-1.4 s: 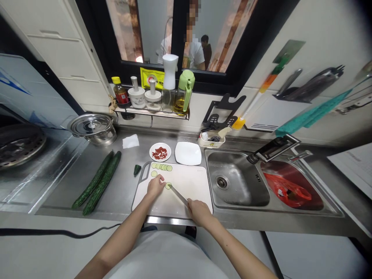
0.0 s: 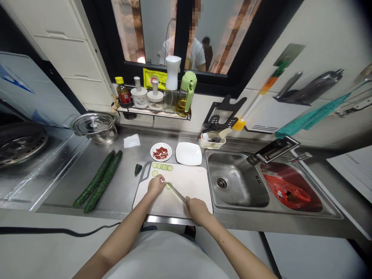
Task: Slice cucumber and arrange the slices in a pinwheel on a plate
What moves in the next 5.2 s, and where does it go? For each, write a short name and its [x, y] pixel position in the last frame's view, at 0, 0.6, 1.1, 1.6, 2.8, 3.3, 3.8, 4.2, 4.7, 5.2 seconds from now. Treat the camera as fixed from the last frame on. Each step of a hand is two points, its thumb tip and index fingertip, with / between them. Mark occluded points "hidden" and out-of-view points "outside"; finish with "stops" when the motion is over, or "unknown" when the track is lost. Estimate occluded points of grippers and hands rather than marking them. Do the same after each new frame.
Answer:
kitchen knife: [181, 197] [181, 197] [181, 197] [182, 196] [187, 205] [187, 191] stops
round cucumber slice: [169, 186] [169, 186] [169, 186] [169, 186] [169, 186] [170, 185] [170, 185] [169, 186] [158, 177] [154, 176]
left hand: [165, 182]/[163, 181] [165, 182]/[163, 181] [165, 182]/[164, 181] [165, 183]/[163, 181] [165, 182]/[164, 183] [168, 183]/[167, 181] [168, 184]/[168, 183] [166, 184]/[167, 184] [155, 175]/[156, 175] [152, 174]/[153, 174]
right hand: [190, 204]/[187, 204] [190, 205]/[188, 204] [191, 204]/[187, 203] [193, 202]/[189, 201] [195, 210]/[194, 211] [191, 196]/[191, 198] stops

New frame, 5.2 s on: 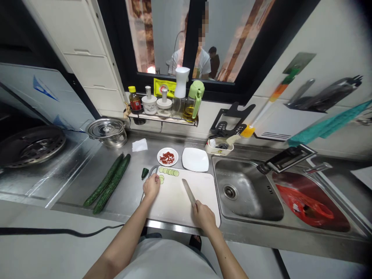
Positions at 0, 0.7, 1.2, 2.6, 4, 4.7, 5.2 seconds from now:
kitchen knife: [191, 198] [191, 197] [191, 198] [191, 209] [187, 203] [189, 206] [186, 203]
round cucumber slice: [176, 173] [176, 173] [176, 175] [175, 190] stops
left hand: [158, 179]/[159, 178] [172, 175]/[173, 171] [174, 174]/[177, 171] [170, 186]/[170, 184] stops
right hand: [195, 203]/[196, 207] [196, 203]/[195, 207] [196, 204]/[196, 207] [197, 215]/[198, 218] [194, 209]/[193, 209] [197, 214]/[195, 214] [196, 211]/[192, 210]

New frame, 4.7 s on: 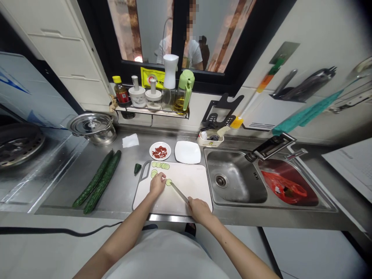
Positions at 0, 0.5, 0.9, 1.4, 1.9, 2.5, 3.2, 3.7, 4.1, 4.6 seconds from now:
kitchen knife: [183, 197] [180, 194] [181, 194] [181, 193] [182, 193] [186, 199] [189, 188] stops
round cucumber slice: [169, 182] [169, 182] [169, 182] [169, 182] [169, 182] [169, 182] [169, 182] [155, 178] [154, 178] hidden
left hand: [164, 180]/[165, 177] [164, 179]/[165, 177] [164, 180]/[164, 177] [164, 179]/[165, 177] [164, 180]/[165, 177] [166, 180]/[166, 179] [167, 181]/[167, 181] [153, 177]/[152, 177] [151, 177]/[151, 178] [153, 174]/[154, 174]
right hand: [191, 203]/[189, 204] [189, 201]/[186, 200] [190, 202]/[187, 201] [190, 199]/[187, 199] [191, 199]/[188, 199] [192, 205]/[192, 206] [193, 194]/[193, 197] stops

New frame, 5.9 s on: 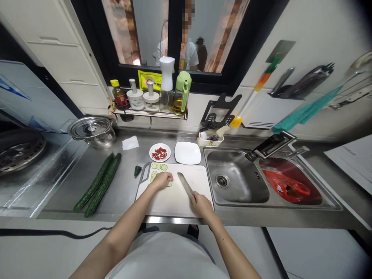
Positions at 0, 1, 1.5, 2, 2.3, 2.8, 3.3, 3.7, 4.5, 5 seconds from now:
kitchen knife: [188, 189] [182, 202] [181, 201] [180, 199] [179, 197] [180, 200] [180, 198] [179, 198] [179, 197] [180, 195]
right hand: [192, 195]/[193, 198] [187, 207]/[187, 210] [188, 208]/[186, 210] [186, 206]/[185, 208] [185, 204]/[183, 205] [188, 208]/[186, 208] [186, 205]/[184, 206] [185, 205]/[184, 205] [185, 204]/[184, 205] [188, 203]/[186, 202]

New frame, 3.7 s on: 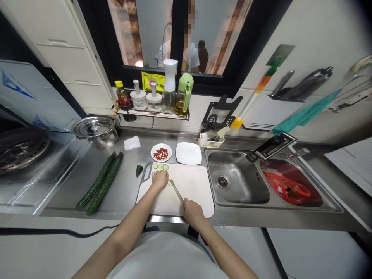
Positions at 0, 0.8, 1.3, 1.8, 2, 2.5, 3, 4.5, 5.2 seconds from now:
kitchen knife: [180, 198] [180, 197] [181, 195] [183, 199] [184, 199] [192, 188] [189, 186] stops
round cucumber slice: [170, 183] [170, 183] [170, 183] [170, 183] [170, 183] [172, 183] [172, 182] [157, 175] hidden
left hand: [167, 179]/[167, 178] [167, 178]/[168, 178] [167, 178]/[167, 178] [167, 178]/[168, 178] [167, 177]/[168, 178] [170, 180]/[171, 180] [170, 179]/[171, 180] [159, 173]/[159, 169] [165, 167]/[165, 166]
right hand: [186, 205]/[185, 205] [186, 203]/[185, 204] [190, 203]/[187, 202] [191, 206]/[189, 207] [191, 206]/[190, 208] [196, 194]/[195, 195] [192, 191]/[192, 193] stops

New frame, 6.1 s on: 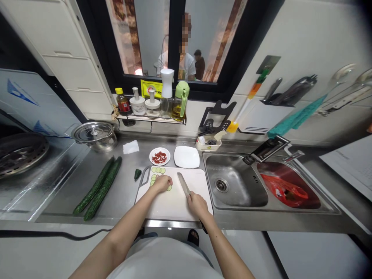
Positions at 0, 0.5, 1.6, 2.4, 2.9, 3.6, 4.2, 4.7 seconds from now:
kitchen knife: [185, 188] [184, 195] [181, 204] [179, 200] [179, 200] [180, 201] [179, 199] [181, 201]
right hand: [189, 195]/[190, 197] [189, 201]/[189, 204] [189, 211]/[187, 212] [186, 207]/[185, 208] [185, 208]/[185, 208] [186, 208]/[185, 209] [187, 206]/[185, 206] [189, 208]/[187, 208]

